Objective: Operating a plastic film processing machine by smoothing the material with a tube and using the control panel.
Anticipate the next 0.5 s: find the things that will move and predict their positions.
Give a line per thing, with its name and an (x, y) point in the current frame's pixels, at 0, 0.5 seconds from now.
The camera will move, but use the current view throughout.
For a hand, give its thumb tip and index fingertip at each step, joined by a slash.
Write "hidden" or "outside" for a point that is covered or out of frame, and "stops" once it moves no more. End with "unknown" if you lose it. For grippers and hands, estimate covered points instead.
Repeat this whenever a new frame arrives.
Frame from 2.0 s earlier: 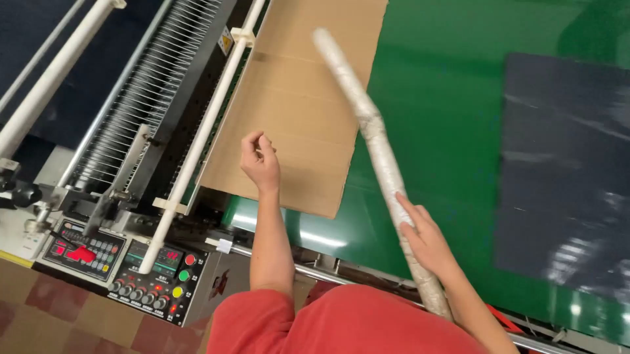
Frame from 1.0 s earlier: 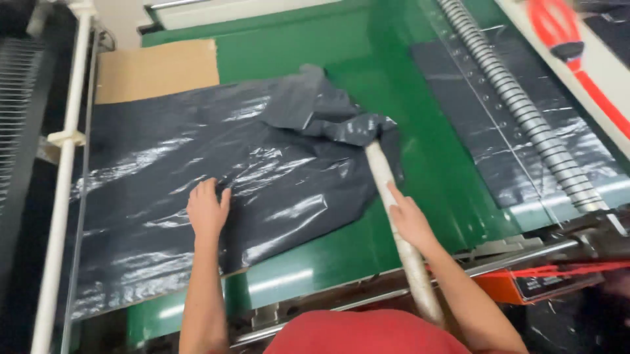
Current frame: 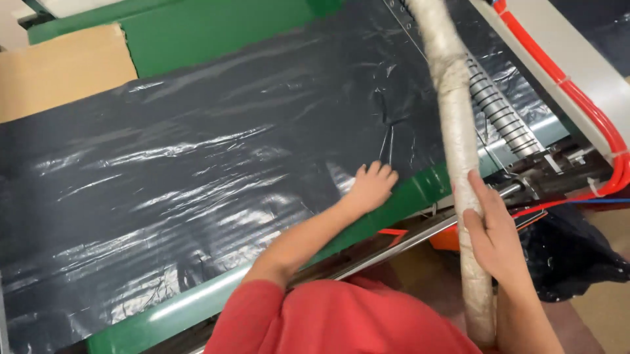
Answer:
long white wrapped tube: (456, 118) (236, 175)
black plastic film sheet: (226, 177) (265, 171)
left hand: (387, 194)/(394, 175) (261, 250)/(265, 238)
right hand: (469, 214)/(473, 174) (319, 232)/(296, 208)

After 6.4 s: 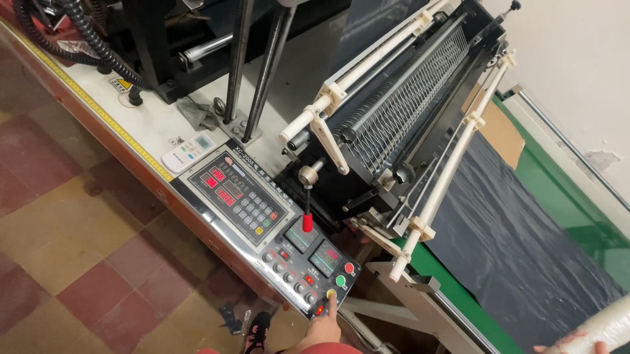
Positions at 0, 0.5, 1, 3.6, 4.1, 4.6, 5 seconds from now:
long white wrapped tube: hidden hidden (605, 342) hidden hidden hidden outside
left hand: (327, 330)/(332, 297) (329, 327)/(322, 317) (337, 339)/(330, 313) unknown

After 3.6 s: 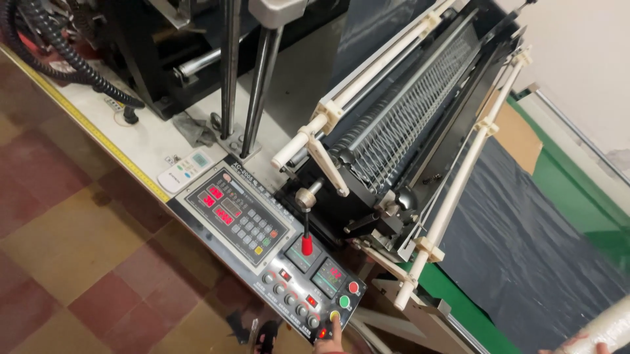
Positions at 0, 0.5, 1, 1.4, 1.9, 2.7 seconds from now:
black plastic film sheet: (522, 246) (522, 246) (522, 246) (522, 246) (529, 287) (507, 262)

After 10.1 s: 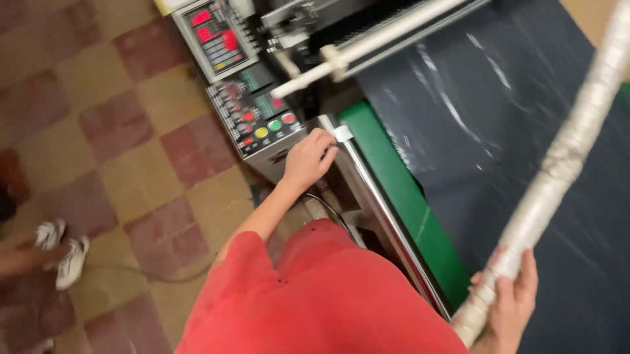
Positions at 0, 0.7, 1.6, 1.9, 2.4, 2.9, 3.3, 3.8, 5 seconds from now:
long white wrapped tube: (551, 185) (511, 170) (450, 124) (499, 168) outside outside outside (460, 136) outside
black plastic film sheet: hidden hidden hidden (585, 147) (582, 196) (581, 199) (564, 205) (591, 237) hidden
black plastic film sheet: hidden hidden hidden hidden hidden hidden hidden (457, 56) (572, 190)
left hand: (333, 147)/(333, 146) (292, 147)/(281, 138) (294, 146)/(280, 141) (423, 133)/(407, 124) (518, 186)/(522, 157) (513, 203)/(526, 173) (517, 201)/(531, 168) (450, 69)/(468, 40) (510, 140)/(516, 112)
right hand: (500, 275)/(529, 253) (475, 271)/(497, 243) (439, 220)/(446, 190) (479, 217)/(494, 195) outside outside outside (445, 228)/(453, 196) outside

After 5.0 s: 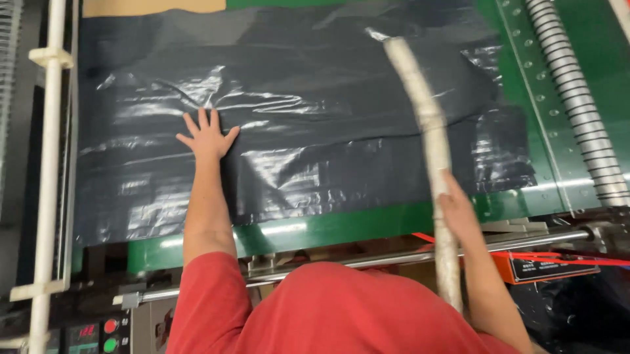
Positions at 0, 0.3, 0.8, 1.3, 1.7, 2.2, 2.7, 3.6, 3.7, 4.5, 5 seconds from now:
long white wrapped tube: (436, 152) (313, 137) (308, 147) (484, 145) (424, 127) (213, 147) (483, 138) (397, 84) (310, 102) (496, 150) (474, 112)
black plastic film sheet: (285, 118) (293, 133) (293, 133) hidden hidden hidden hidden hidden hidden hidden hidden
black plastic film sheet: hidden hidden (188, 141) (284, 125) (294, 123) (300, 128) hidden hidden hidden hidden hidden
black plastic film sheet: hidden hidden hidden hidden hidden hidden (277, 115) (302, 126) (302, 126) hidden hidden
left hand: (236, 129)/(214, 112) (176, 130)/(162, 112) (161, 125)/(154, 117) (254, 131)/(230, 110) (257, 136)/(234, 114) (81, 136)/(106, 128) (231, 111)/(206, 96) (254, 141)/(242, 125) (213, 133)/(208, 121) (251, 133)/(229, 114) (307, 173)/(298, 141)
right hand: (444, 196)/(443, 169) (352, 198)/(344, 168) (341, 192)/(331, 168) (476, 225)/(482, 194) (440, 172)/(440, 147) (286, 198)/(271, 173) (488, 184)/(493, 160) (404, 144)/(412, 118) (348, 168)/(347, 130) (501, 208)/(507, 180) (472, 160)/(478, 135)

